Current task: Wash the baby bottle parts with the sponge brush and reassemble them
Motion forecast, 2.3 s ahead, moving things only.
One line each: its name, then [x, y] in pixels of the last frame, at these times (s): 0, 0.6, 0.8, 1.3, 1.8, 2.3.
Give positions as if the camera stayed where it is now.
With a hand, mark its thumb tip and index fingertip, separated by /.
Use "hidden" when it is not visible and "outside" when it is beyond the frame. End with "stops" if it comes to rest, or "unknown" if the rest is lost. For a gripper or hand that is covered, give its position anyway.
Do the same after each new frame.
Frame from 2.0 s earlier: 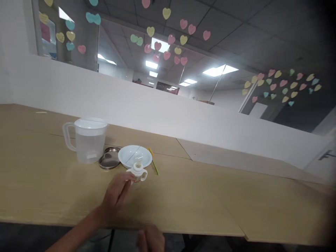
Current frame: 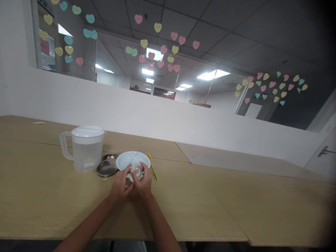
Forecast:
right hand: [134, 172]/[140, 163] [134, 173]/[140, 163] [133, 173]/[140, 163] [133, 173]/[140, 163] [133, 172]/[138, 168] [134, 172]/[137, 171]

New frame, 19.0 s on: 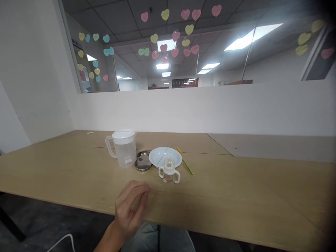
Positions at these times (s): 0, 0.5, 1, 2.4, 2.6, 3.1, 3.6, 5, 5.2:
clear dome bottle cap: [169, 163] [169, 163] [169, 163] [169, 162] [175, 151] [177, 162] hidden hidden hidden
left hand: [144, 195]/[151, 191] [150, 185]/[152, 177] [169, 177]/[161, 159] [172, 177]/[167, 169] [173, 177]/[167, 167] [173, 177]/[166, 166] [173, 176]/[166, 166] [170, 177]/[162, 162] [171, 178]/[164, 163]

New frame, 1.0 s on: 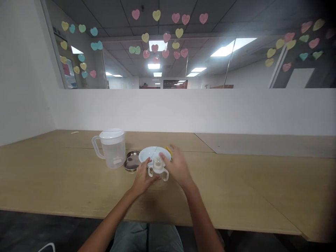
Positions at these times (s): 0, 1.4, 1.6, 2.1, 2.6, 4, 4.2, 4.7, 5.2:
clear dome bottle cap: [158, 162] [158, 160] [163, 149] [166, 160] hidden hidden hidden hidden hidden
white screw ring with nipple: [158, 167] [156, 167] [157, 165] [156, 165] [156, 165] [154, 164] [156, 165] [158, 159] [163, 154]
left hand: [157, 175]/[150, 158] [161, 174]/[155, 167] [162, 174]/[155, 165] [161, 174]/[155, 164] [162, 174]/[155, 164] [159, 174]/[151, 160] stops
right hand: [158, 156]/[165, 148] [155, 161]/[157, 153] [161, 150]/[165, 145] [161, 159]/[163, 155] [161, 160]/[159, 157] [158, 164]/[159, 155] [166, 155]/[165, 152] [158, 162]/[158, 155] [163, 157]/[162, 150]

